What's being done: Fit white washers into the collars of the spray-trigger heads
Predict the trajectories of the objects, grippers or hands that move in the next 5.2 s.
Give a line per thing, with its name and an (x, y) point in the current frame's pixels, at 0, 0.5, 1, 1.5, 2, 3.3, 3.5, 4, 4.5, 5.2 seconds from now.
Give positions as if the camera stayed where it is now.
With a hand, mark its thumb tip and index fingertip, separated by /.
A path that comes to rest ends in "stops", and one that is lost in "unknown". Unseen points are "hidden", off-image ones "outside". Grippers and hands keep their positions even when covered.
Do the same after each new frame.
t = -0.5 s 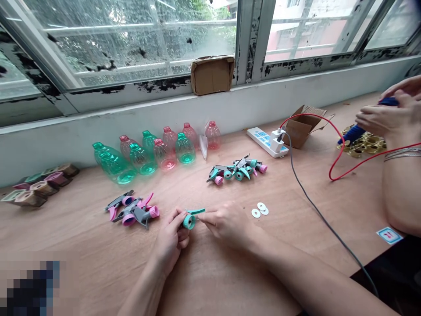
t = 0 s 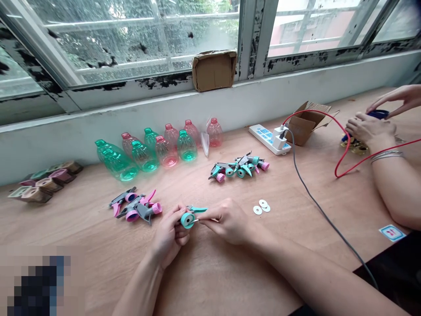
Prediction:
teal and grey spray-trigger head: (188, 218) (187, 214) (187, 212) (190, 215) (168, 205) (176, 206) (176, 204) (141, 199) stops
pink and grey spray-trigger head: (218, 174) (218, 174) (218, 174) (218, 174) (218, 174) (218, 174) (218, 174) (218, 174) (214, 175) (195, 206)
metal tweezers: (206, 219) (206, 210) (210, 207) (208, 211) (206, 205) (213, 221) (215, 225) (228, 183) hidden hidden
white washer: (189, 220) (188, 217) (188, 214) (191, 217) hidden (219, 221) hidden hidden hidden hidden
left hand: (188, 207)/(184, 217) (186, 205)/(182, 213) (187, 204)/(183, 213) (189, 205)/(187, 213) (174, 207)/(175, 205) (183, 205)/(180, 198) (180, 206)/(180, 200) (149, 201)/(135, 195) (180, 209)/(179, 204) (190, 211)/(193, 197)
right hand: (203, 221)/(194, 224) (206, 211)/(199, 212) (208, 210)/(202, 208) (207, 214)/(200, 212) (208, 207)/(202, 206) (214, 224)/(208, 225) (219, 226)/(215, 228) (228, 189)/(229, 188) (214, 183)/(220, 181) (203, 209)/(194, 200)

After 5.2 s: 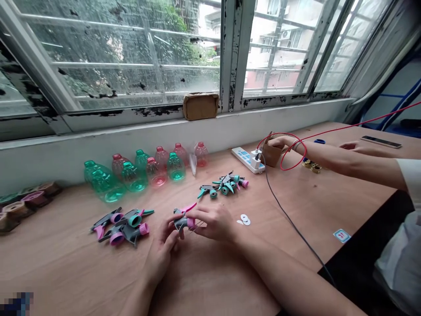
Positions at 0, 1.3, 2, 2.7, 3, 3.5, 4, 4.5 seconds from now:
pink and grey spray-trigger head: (185, 221) (172, 223) (173, 228) (172, 225) (174, 226) (176, 231) (172, 227) (172, 227)
metal tweezers: hidden (194, 219) (196, 223) (196, 222) (196, 227) (196, 232) (192, 228) (193, 226)
white washer: hidden (181, 225) hidden hidden hidden (182, 237) (179, 230) (181, 228)
left hand: (179, 228)/(183, 215) (173, 225)/(171, 209) (175, 229)/(174, 220) (178, 224)/(174, 220) (179, 224)/(178, 220) (178, 226)/(182, 225) (173, 223)/(176, 221) (173, 223)/(177, 220)
right hand: (191, 226)/(184, 217) (194, 222)/(192, 222) (194, 222)/(193, 228) (192, 224)/(186, 227) (194, 228)/(190, 232) (192, 233)/(187, 237) (190, 229)/(188, 232) (191, 229)/(186, 229)

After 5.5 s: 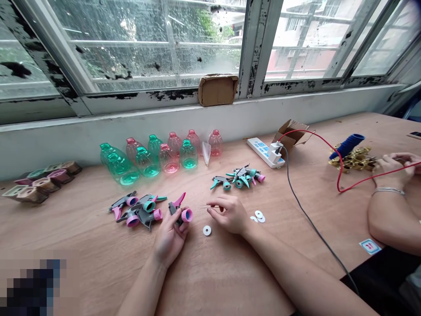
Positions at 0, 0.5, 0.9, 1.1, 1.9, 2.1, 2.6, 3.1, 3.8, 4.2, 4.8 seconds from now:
pink and grey spray-trigger head: (181, 212) (186, 213) (127, 203) (127, 209) (134, 207) stops
teal and grey spray-trigger head: (222, 183) (222, 183) (222, 183) (222, 183) (213, 190) (199, 206) (195, 219) (195, 217) (179, 212) (181, 210) (184, 212)
metal tweezers: (210, 206) (213, 223) (221, 212) hidden hidden hidden (213, 221) (213, 226) (213, 201) (204, 211) (206, 210)
left hand: (182, 208)/(182, 209) (191, 214)/(190, 208) (128, 200)/(113, 199) (132, 205)/(120, 211) (197, 229)/(197, 220) (194, 221)/(182, 199) (195, 222)/(192, 215) (202, 223)/(201, 214) (180, 211)/(181, 205) (183, 213)/(182, 206) (184, 215)/(183, 204)
right hand: (208, 212)/(206, 209) (213, 231)/(212, 229) (224, 217)/(222, 219) (227, 201)/(225, 201) (219, 197)/(214, 192) (210, 210)/(204, 204) (204, 228)/(198, 216) (201, 231)/(199, 214) (213, 204)/(209, 202) (208, 213)/(198, 208) (209, 212)/(201, 211)

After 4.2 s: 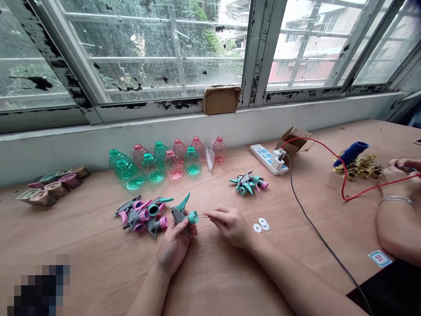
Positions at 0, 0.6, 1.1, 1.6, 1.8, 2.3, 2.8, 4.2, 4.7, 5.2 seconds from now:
teal and grey spray-trigger head: (185, 215) (188, 217) (189, 215) (191, 216) (190, 215) (189, 215) (190, 213) (194, 222) (198, 225) (192, 218)
metal tweezers: (208, 217) (210, 216) (210, 215) (209, 217) (210, 216) (210, 214) (209, 213) (208, 225) (211, 228) (206, 222)
white washer: (194, 219) (197, 220) (197, 218) (197, 220) (199, 220) (198, 218) (198, 216) (195, 226) (199, 229) (193, 221)
left hand: (187, 218)/(186, 211) (189, 220)/(188, 209) (190, 218)/(188, 208) (193, 216)/(188, 214) (195, 216)/(188, 212) (196, 219)/(191, 212) (194, 216)/(186, 200) (192, 221)/(192, 219) (198, 224)/(196, 222) (189, 216)/(189, 215)
right hand: (212, 218)/(202, 214) (212, 218)/(205, 216) (211, 217)/(205, 218) (212, 217)/(205, 218) (212, 218)/(206, 219) (211, 217)/(203, 216) (210, 214)/(204, 215) (210, 226)/(207, 229) (212, 229)/(208, 236) (209, 224)/(204, 226)

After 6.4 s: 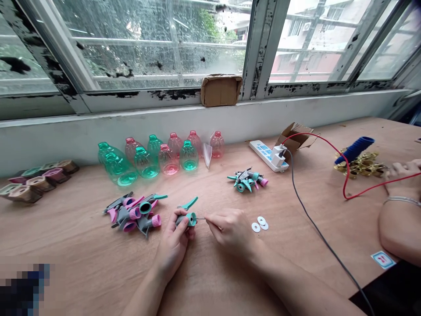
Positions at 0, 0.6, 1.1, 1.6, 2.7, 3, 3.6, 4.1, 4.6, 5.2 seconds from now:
teal and grey spray-trigger head: (187, 216) (187, 215) (191, 217) (192, 216) (198, 220) (195, 217) (189, 214) (193, 221) (188, 214) (193, 214)
white washer: (193, 219) (195, 220) (196, 220) (198, 218) (201, 225) (199, 221) (195, 217) (196, 226) (196, 218) (198, 218)
left hand: (189, 218)/(187, 215) (193, 221)/(187, 217) (191, 220)/(189, 217) (194, 219)/(190, 215) (196, 223)/(194, 220) (194, 223)/(191, 218) (193, 226)/(184, 223) stops
right hand: (210, 222)/(208, 228) (208, 219)/(202, 225) (211, 222)/(211, 231) (213, 221)/(214, 228) (215, 221)/(215, 227) (214, 219)/(213, 223) (207, 219)/(204, 220) (213, 221)/(210, 224) (209, 220)/(204, 222) (215, 219)/(214, 224)

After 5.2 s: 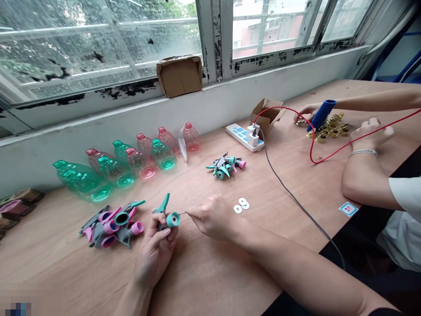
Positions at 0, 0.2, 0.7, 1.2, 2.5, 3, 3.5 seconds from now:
teal and grey spray-trigger head: (168, 217) (164, 217) (167, 222) (174, 227) (167, 226) (168, 223) (171, 223)
metal tweezers: (187, 212) (186, 215) (185, 221) (192, 226) (190, 218) (187, 217) (186, 218)
white washer: (174, 219) (174, 219) (168, 225) (184, 230) (184, 220) (177, 223) (173, 226)
left hand: (171, 229)/(163, 225) (170, 225)/(162, 227) (163, 223)/(160, 223) (170, 226)/(170, 225) (173, 230)/(169, 222) (174, 230)/(167, 225) (169, 226)/(166, 221)
right hand: (192, 215)/(193, 219) (190, 219)/(192, 224) (189, 223)/(181, 223) (190, 228)/(187, 229) (190, 218)/(192, 222) (187, 219)/(192, 224) (187, 221)/(194, 226)

